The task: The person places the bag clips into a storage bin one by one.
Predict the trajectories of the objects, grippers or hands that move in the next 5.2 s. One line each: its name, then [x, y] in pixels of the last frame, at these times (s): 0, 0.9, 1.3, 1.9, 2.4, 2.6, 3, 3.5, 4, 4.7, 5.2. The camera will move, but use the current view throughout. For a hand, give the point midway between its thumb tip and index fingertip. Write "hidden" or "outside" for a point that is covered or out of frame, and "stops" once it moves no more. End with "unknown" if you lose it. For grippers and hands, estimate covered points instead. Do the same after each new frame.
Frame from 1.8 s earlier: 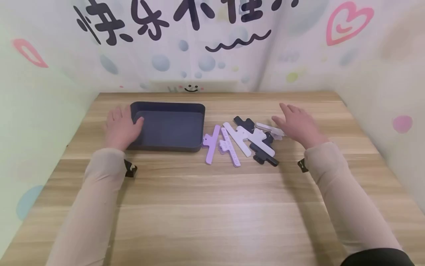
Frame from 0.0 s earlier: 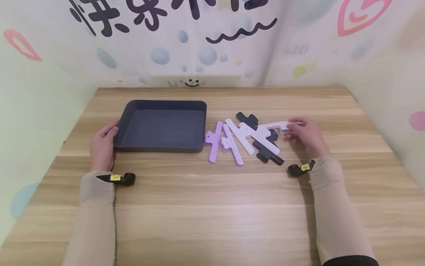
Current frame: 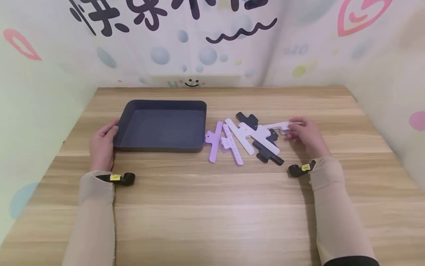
long white bag clip: [282, 126] [292, 120] [291, 117] [281, 115] [263, 117] [257, 118] [248, 119] [236, 118] [220, 117] [200, 122] [197, 126]
right hand: [287, 122] [297, 118] [297, 116] [287, 114] [270, 115] [265, 115] [256, 117] [244, 116] [229, 114] [209, 119] [205, 123]

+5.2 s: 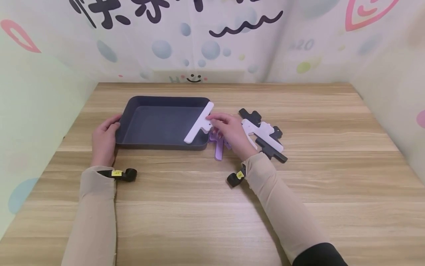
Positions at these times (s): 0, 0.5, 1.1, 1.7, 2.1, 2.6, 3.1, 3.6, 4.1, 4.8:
long white bag clip: [200, 123] [198, 127] [196, 127] [194, 128] stops
right hand: [208, 119] [204, 122] [202, 122] [198, 127] [199, 127] [204, 125] [211, 118] [231, 108] [246, 103] [264, 100]

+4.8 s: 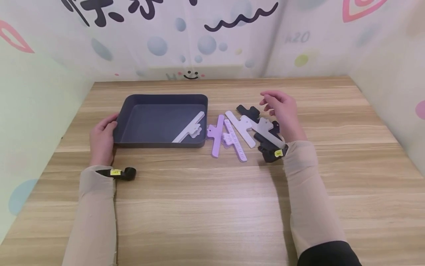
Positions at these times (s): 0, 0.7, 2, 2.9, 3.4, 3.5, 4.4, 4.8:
right hand: [262, 95] [264, 102] [257, 111] [253, 112] [248, 114] [247, 115] [256, 106] [257, 105]

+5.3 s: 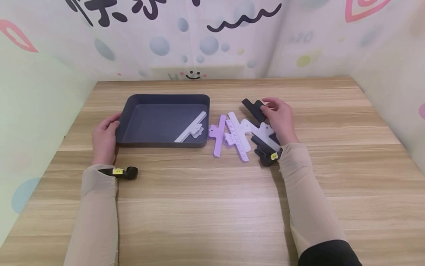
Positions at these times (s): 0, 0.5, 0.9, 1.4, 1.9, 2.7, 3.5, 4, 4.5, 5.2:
black bag clip: [254, 110] [257, 107] [258, 104] [250, 101] [244, 100] [232, 100] [207, 115] [195, 116] [187, 115] [182, 123]
right hand: [261, 103] [265, 101] [266, 98] [258, 96] [252, 98] [239, 99] [213, 115] [201, 114] [192, 115] [185, 126]

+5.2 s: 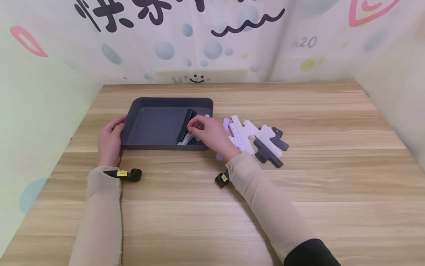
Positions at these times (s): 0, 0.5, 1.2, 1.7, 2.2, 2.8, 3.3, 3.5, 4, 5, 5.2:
white bag clip: [265, 137] [265, 137] [265, 137] [265, 137] [265, 137] [265, 137] [265, 137] [265, 137] [265, 137] [269, 125] [270, 125]
right hand: [188, 128] [188, 131] [190, 125] [201, 120] [212, 118] [232, 110] [247, 111] [254, 111] [260, 120] [262, 111] [261, 110]

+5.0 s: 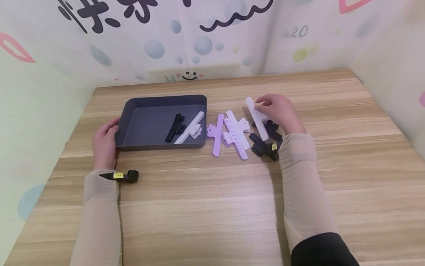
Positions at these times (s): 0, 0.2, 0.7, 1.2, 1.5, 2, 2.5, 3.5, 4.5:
white bag clip: [258, 118] [259, 118] [259, 118] [250, 113] [245, 111] [233, 108] [220, 109] [195, 116] [181, 113]
right hand: [255, 105] [255, 104] [252, 103] [248, 102] [243, 100] [233, 97] [221, 99] [196, 111] [185, 110]

